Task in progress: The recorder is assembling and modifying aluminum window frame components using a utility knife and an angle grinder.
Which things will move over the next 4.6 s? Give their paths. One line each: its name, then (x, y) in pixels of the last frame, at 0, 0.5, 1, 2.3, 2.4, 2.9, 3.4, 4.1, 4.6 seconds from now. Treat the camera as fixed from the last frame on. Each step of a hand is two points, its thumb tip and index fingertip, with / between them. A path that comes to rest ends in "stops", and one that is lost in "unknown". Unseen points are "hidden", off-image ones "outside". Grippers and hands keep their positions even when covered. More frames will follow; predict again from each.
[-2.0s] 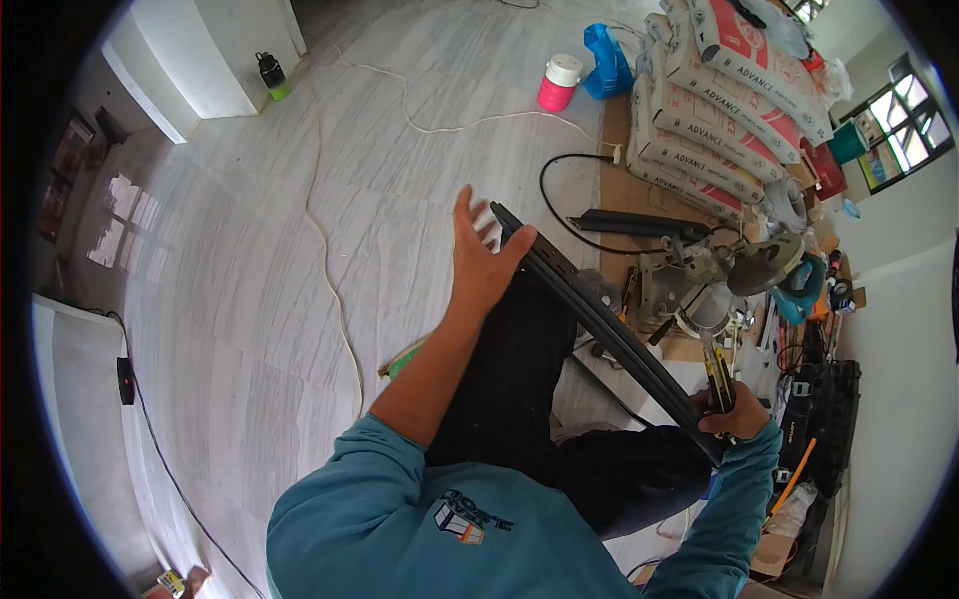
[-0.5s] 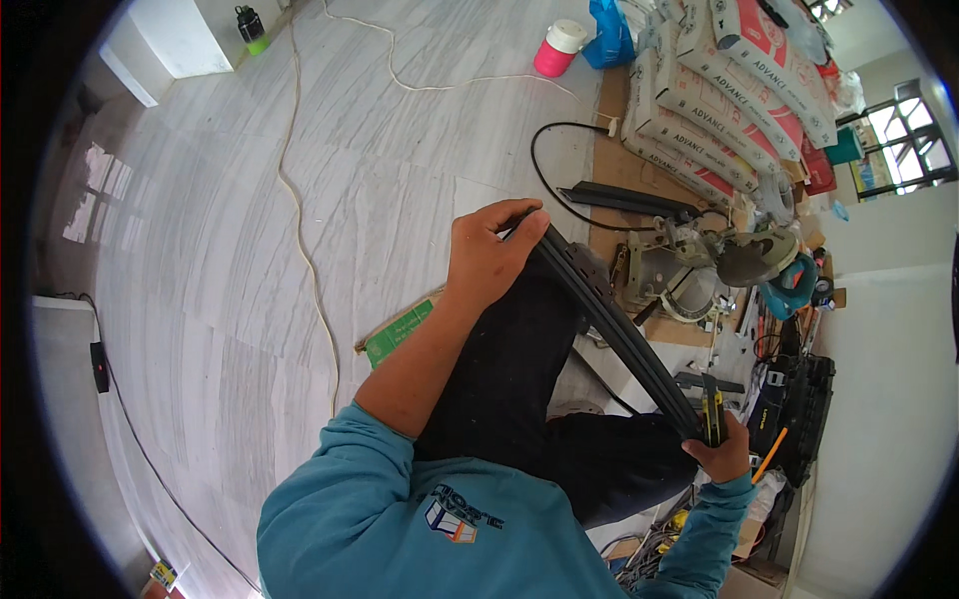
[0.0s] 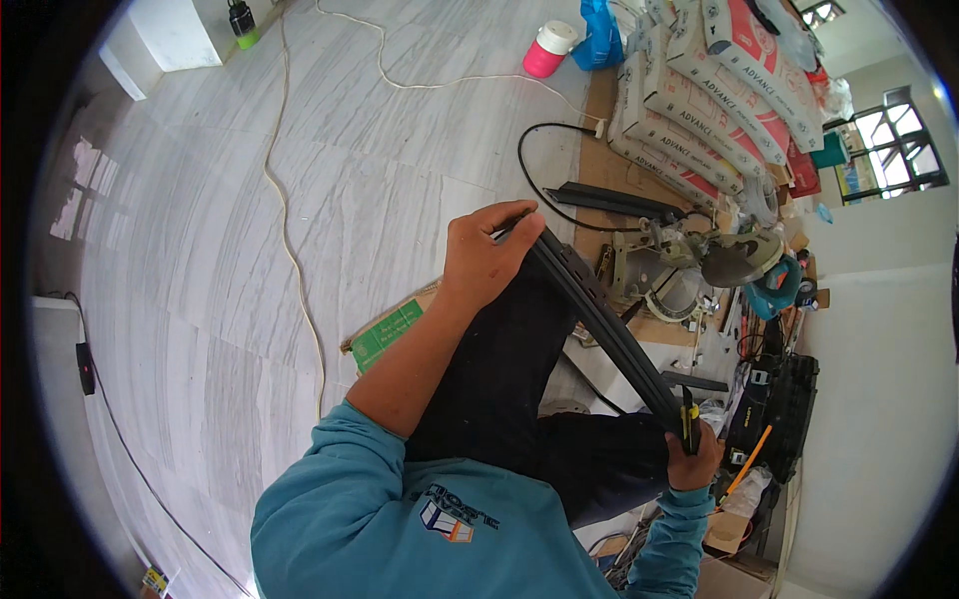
black aluminum window frame: (602, 329) (599, 319) (602, 299) (591, 319) (596, 322) (594, 329) (591, 322) (586, 317) (584, 315)
yellow and black utility knife: (689, 421) (695, 422) (698, 416) (596, 416) (552, 397) (553, 381) (561, 383) (566, 378) (566, 376)
left hand: (538, 223)/(528, 207) (537, 252)/(518, 200) (643, 401)/(658, 370) stops
right hand: (671, 438)/(694, 418) (673, 439)/(694, 422) (678, 434)/(696, 421) (582, 434)/(578, 384) (549, 425)/(540, 377) (554, 381)/(534, 365) (561, 387)/(545, 368) (565, 382)/(551, 365) (567, 379)/(551, 360)

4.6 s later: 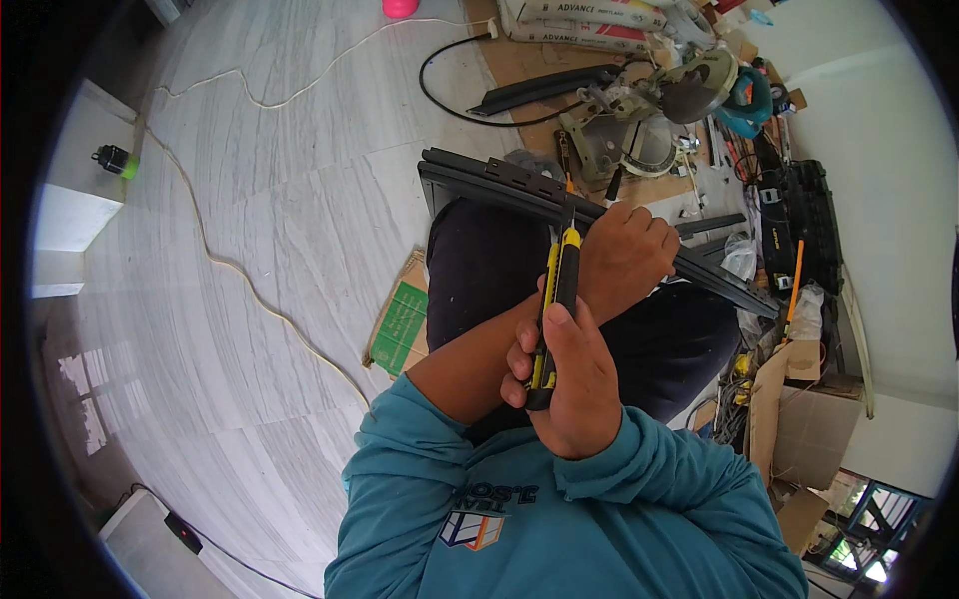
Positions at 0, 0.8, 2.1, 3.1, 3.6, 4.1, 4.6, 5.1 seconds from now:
black aluminum window frame: (557, 216) (552, 212) (572, 217) (566, 216) (562, 218) (558, 224) (685, 243) (687, 227)
yellow and black utility knife: (559, 299) (554, 300) (484, 276) (439, 352) (703, 198) (707, 211) (809, 355) (624, 381)
black aluminum strip: hidden hidden hidden hidden (598, 212) (574, 169) (825, 286) (652, 353)
left hand: (667, 272)/(661, 242) (664, 271)/(662, 241) (663, 267)/(659, 239) (657, 262)/(664, 218) (655, 274)/(659, 244) (654, 269)/(678, 237) (640, 230)/(651, 208) (664, 226)/(657, 205)
right hand: (560, 304)/(537, 288) (551, 301)/(530, 286) (477, 287)/(461, 260) (439, 352)/(425, 358) (689, 229)/(694, 202) (701, 256)/(696, 222) (790, 351)/(807, 351) (613, 380)/(626, 382)

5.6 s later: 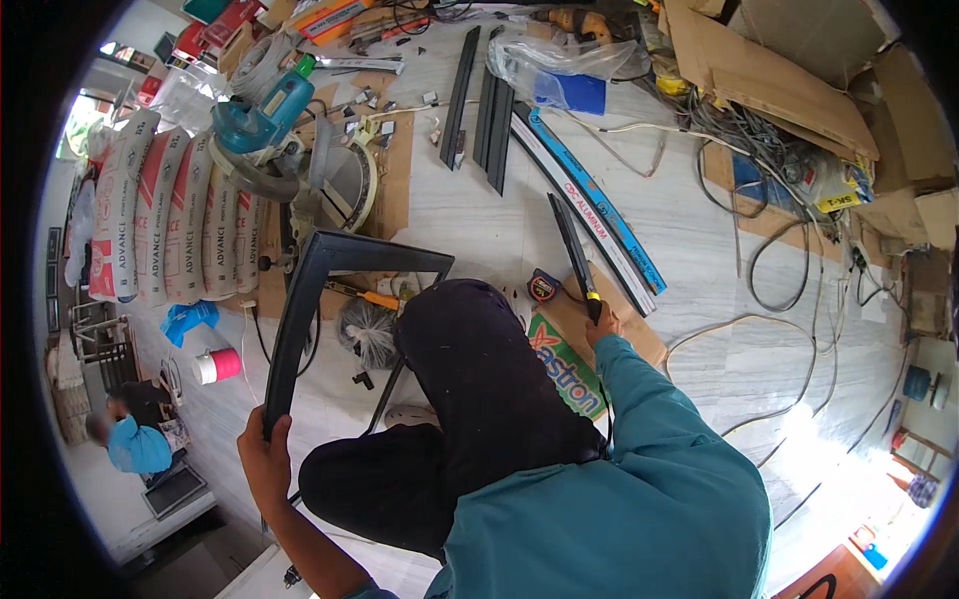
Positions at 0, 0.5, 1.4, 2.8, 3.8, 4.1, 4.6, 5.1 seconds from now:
black aluminum window frame: (300, 329) (281, 350) (317, 366) (277, 393) (287, 393) (259, 379) (223, 208) (258, 174)
yellow and black utility knife: (593, 307) (597, 289) (591, 299) hidden hidden hidden hidden (463, 227)
black aluminum strip: (575, 258) (572, 247) (555, 225) stops
left hand: (284, 416)/(275, 414) (272, 422)/(263, 416) (308, 422)/(287, 410) (283, 422)/(267, 413) (281, 454)/(261, 437) (258, 432)/(240, 425) (219, 236)/(208, 219) (254, 189)/(242, 172)
right hand: (587, 323)/(603, 300) (594, 305)/(604, 290) (571, 339)/(576, 330) (468, 306)/(474, 286) (457, 316)/(459, 301) (453, 321)/(452, 305) (444, 323)/(449, 309) (460, 269)/(460, 261)

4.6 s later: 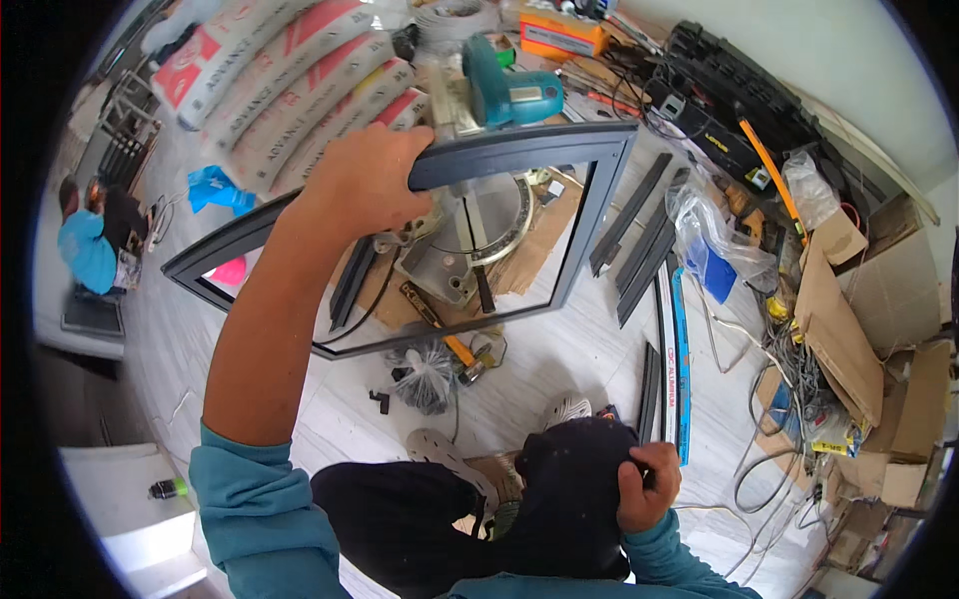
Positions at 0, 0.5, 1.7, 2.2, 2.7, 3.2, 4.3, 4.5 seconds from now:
black aluminum window frame: (442, 168) (465, 195) (486, 215) (501, 219) (501, 217) (478, 220) (511, 235) (515, 218)
left hand: (411, 196)/(408, 159) (469, 170)/(463, 136) (462, 178)/(441, 166) (462, 188)/(443, 178) (458, 186)/(418, 183) (466, 183)/(425, 182) (477, 212)/(421, 196) (465, 218)/(402, 178)
right hand: (622, 464)/(632, 454) (651, 423)/(653, 416) (759, 333)/(753, 336) (761, 289)/(758, 292) (767, 274)/(763, 275) (799, 313)/(794, 314) (727, 155)/(727, 159) (710, 119)/(715, 124)

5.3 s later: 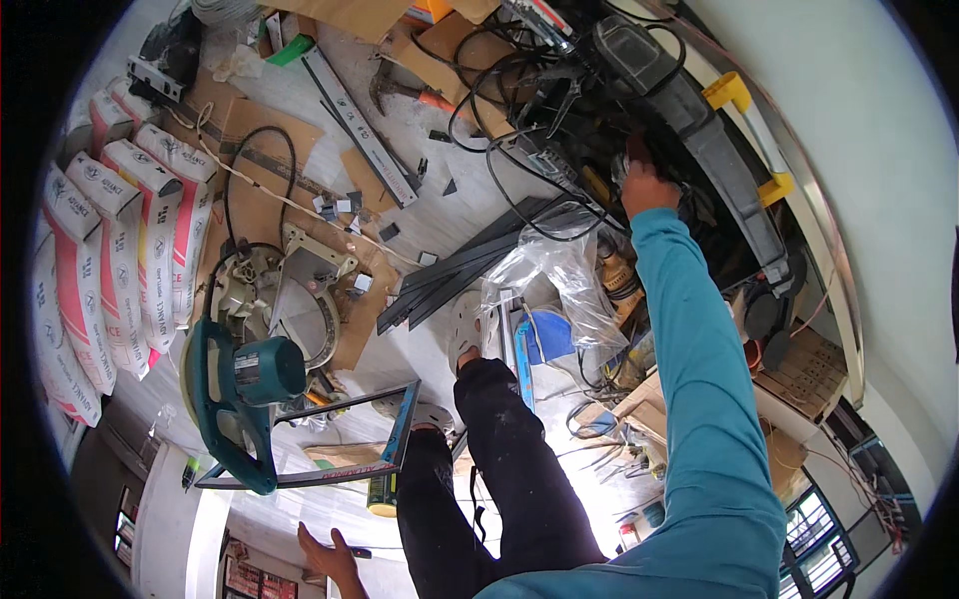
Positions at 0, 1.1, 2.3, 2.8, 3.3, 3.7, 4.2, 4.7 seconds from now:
angle grinder with red disc: (637, 157) (686, 280) (629, 273) (373, 488) hidden hidden hidden hidden
left hand: (333, 534)/(298, 523) (571, 356)/(568, 355) (601, 253)/(606, 275) (289, 528)/(347, 511) unknown
right hand: (633, 174)/(638, 169) (659, 298)/(665, 297) (704, 262)/(720, 263) (578, 245)/(661, 217) (500, 491)/(519, 455) outside unknown

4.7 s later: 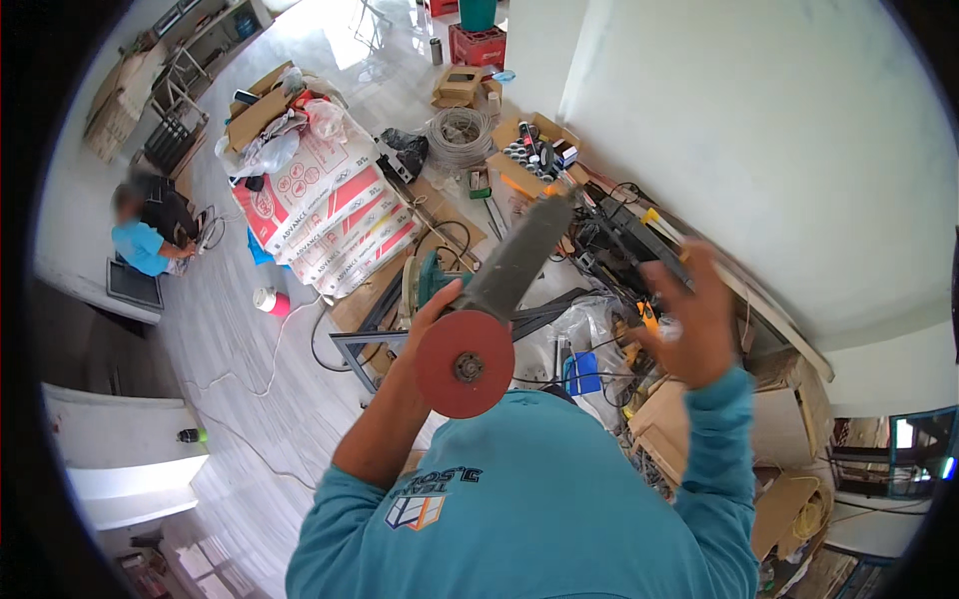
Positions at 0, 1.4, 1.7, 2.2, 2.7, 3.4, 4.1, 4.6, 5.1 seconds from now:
angle grinder with red disc: (502, 292) (524, 349) (517, 349) (524, 350) (532, 352) (451, 346) (179, 500) (168, 552) (319, 450)
left hand: (444, 278)/(493, 296) (521, 316)/(466, 299) (517, 318)/(465, 305) (527, 321)/(475, 301) (541, 341)/(486, 296) (456, 347)/(454, 318) (154, 528)/(144, 502) unknown
right hand: (650, 332)/(655, 271) (503, 333)/(468, 286) (479, 336)/(446, 298) (498, 330)/(471, 300) (502, 325)/(482, 292) (524, 353)/(503, 342) (629, 367)/(637, 367) (605, 328)/(606, 328) (470, 372)/(472, 361)

